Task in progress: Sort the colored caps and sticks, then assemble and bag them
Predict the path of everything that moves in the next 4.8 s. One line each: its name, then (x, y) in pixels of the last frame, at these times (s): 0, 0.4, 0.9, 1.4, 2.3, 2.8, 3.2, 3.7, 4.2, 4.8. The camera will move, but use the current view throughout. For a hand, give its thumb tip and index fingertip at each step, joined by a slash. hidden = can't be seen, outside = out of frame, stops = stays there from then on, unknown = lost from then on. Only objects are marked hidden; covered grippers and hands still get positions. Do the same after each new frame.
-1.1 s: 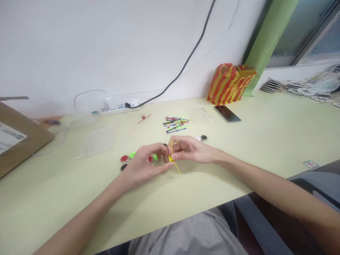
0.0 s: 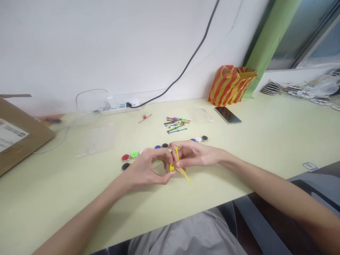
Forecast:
yellow stick: (180, 166) (185, 142) hidden hidden hidden hidden hidden hidden hidden hidden
yellow cap: (172, 168) (174, 162) (171, 153) (167, 150) (204, 147) stops
red cap: (144, 117) (144, 117) (144, 117) (144, 117) (144, 117) (144, 117) (144, 117) (144, 121) (170, 124) (170, 134)
red stick: (144, 118) (144, 118) (144, 118) (144, 118) (144, 118) (144, 118) (144, 118) (144, 122) (168, 123) hidden
left hand: (171, 174)/(171, 169) (176, 166)/(175, 163) (170, 156)/(169, 154) (173, 156)/(167, 149) (161, 147)/(165, 135) (160, 148)/(165, 134) (161, 150)/(168, 138) (156, 152)/(164, 137) (158, 151)/(166, 144) (163, 149)/(165, 135)
right hand: (177, 167)/(180, 162) (177, 142)/(176, 142) (181, 121)/(173, 118) (168, 151)/(168, 155) (206, 146)/(209, 145) (200, 141)/(209, 138) (176, 122)/(174, 123) (146, 122)/(145, 123) (169, 128)/(165, 128) (174, 139)/(165, 136)

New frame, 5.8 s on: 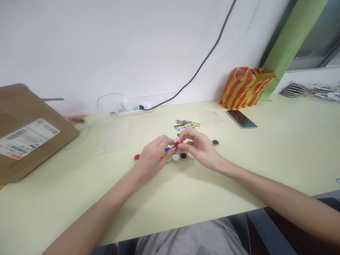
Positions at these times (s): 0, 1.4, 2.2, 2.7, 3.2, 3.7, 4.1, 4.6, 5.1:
red cap: (176, 145) (175, 149) (174, 152) (176, 151) (179, 156) (176, 153) (176, 153) (176, 153) (180, 144)
red stick: (178, 142) hidden hidden (177, 151) (183, 156) hidden hidden hidden hidden
left hand: (173, 148)/(175, 148) (177, 153)/(181, 142) (176, 153)/(178, 152) (180, 157)/(172, 160) (178, 157)/(175, 161) (177, 156)/(175, 156) (182, 162)/(170, 160) (180, 159)/(174, 158) (177, 153)/(177, 146)
right hand: (178, 145)/(182, 145) (182, 149)/(179, 154) (177, 154)/(178, 156) (178, 155)/(182, 157) (181, 158)/(187, 157) (194, 129)/(181, 125) (177, 152)/(176, 156) (179, 159)/(178, 154) (181, 148)/(181, 146)

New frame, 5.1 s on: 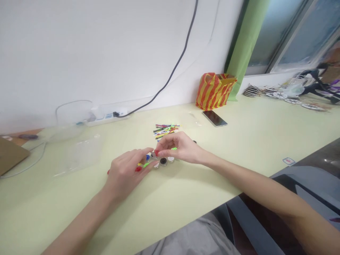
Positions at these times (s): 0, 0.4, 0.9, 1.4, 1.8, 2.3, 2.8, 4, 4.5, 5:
red cap: (157, 152) (159, 154) (173, 139) (202, 146) (200, 149) stops
small clear plastic bag: (191, 119) (191, 119) (191, 119) (191, 119) (191, 119) (191, 119) hidden (188, 118) (186, 111) (146, 148)
left hand: (155, 161)/(154, 154) (155, 162)/(153, 157) (154, 161)/(154, 157) (153, 160)/(155, 155) (151, 160)/(156, 155) (150, 160)/(156, 159) (110, 143)/(114, 141) (96, 147)/(97, 149) (107, 140)/(110, 134) (139, 151)/(142, 154)
right hand: (156, 157)/(157, 154) (161, 159)/(160, 156) (175, 144)/(174, 140) (206, 148)/(204, 148) (204, 149)/(202, 150) (199, 146)/(201, 146) (184, 128)/(181, 130) (190, 127)/(188, 124) (192, 112)/(188, 114) (157, 158)/(151, 152)

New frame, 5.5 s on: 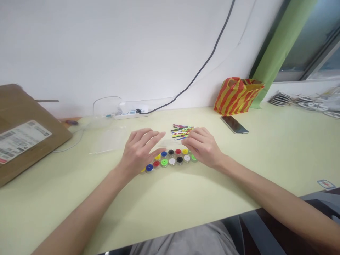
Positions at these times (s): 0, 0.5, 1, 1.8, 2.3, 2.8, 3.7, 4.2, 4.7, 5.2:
black cap: (211, 145) (211, 145) (211, 145) (211, 145) (211, 145) (213, 141) (199, 133) (172, 150) (170, 145) (161, 143)
small clear plastic bag: (172, 143) (174, 143) (170, 143) (111, 136) (109, 139) (107, 139) (104, 140) stops
left hand: (163, 145)/(165, 138) (160, 146)/(167, 146) (159, 142)/(159, 147) (105, 132)/(109, 132) (103, 140)/(103, 139) unknown
right hand: (187, 141)/(184, 146) (185, 141)/(184, 147) (189, 137)/(187, 144) (195, 136)/(184, 135) (205, 136)/(200, 131) (213, 141)/(215, 142) (202, 134)/(199, 136) (179, 148)/(173, 150) (192, 135)/(186, 133) (179, 132)/(179, 134)

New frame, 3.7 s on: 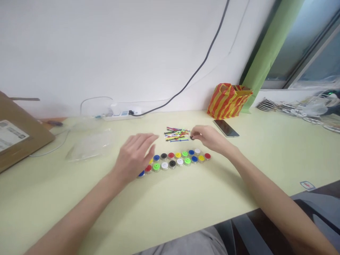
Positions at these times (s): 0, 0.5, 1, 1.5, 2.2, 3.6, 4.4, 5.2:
black cap: (192, 137) (165, 155) (163, 150) (155, 147) (156, 148) (158, 148) (157, 148) (164, 152)
black stick: hidden hidden hidden hidden hidden hidden (170, 126) (165, 148)
left hand: (151, 147)/(158, 140) (165, 158)/(167, 154) (164, 155)/(164, 151) (157, 150)/(157, 150) (158, 151)/(158, 149) (158, 152)/(157, 149) (156, 151)/(156, 150) (165, 157)/(159, 160)
right hand: (196, 138)/(193, 140) (172, 153)/(166, 155) (186, 139)/(180, 137) (173, 136)/(173, 138) (198, 149)/(196, 152) (176, 137)/(175, 139) (177, 127)/(174, 129) (170, 149)/(169, 153)

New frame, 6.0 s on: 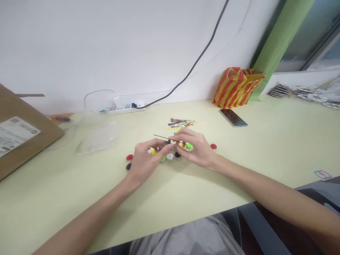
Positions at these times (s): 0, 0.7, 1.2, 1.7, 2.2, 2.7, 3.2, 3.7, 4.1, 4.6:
black cap: (168, 142) (173, 146) (169, 140) (132, 128) (131, 137) (140, 131) (140, 131) (140, 131) hidden hidden
black stick: (166, 138) (171, 143) (170, 139) (134, 127) (134, 137) (140, 130) (140, 130) (140, 130) (140, 130) hidden
left hand: (172, 145)/(170, 148) (173, 153)/(165, 161) (167, 142)/(167, 139) (142, 129)/(136, 125) (140, 138)/(137, 137) (137, 129)/(136, 128) (164, 140)/(171, 143) (160, 139)/(168, 139) (154, 133)/(164, 133) (150, 131)/(157, 130)
right hand: (176, 145)/(169, 143) (177, 147)/(172, 147) (177, 144)/(166, 139) (188, 131)/(177, 130) (189, 131)/(181, 133) (190, 127)/(184, 128) (159, 195)/(135, 192) (159, 193)/(139, 189) (167, 180)/(141, 178) (190, 133)/(177, 129)

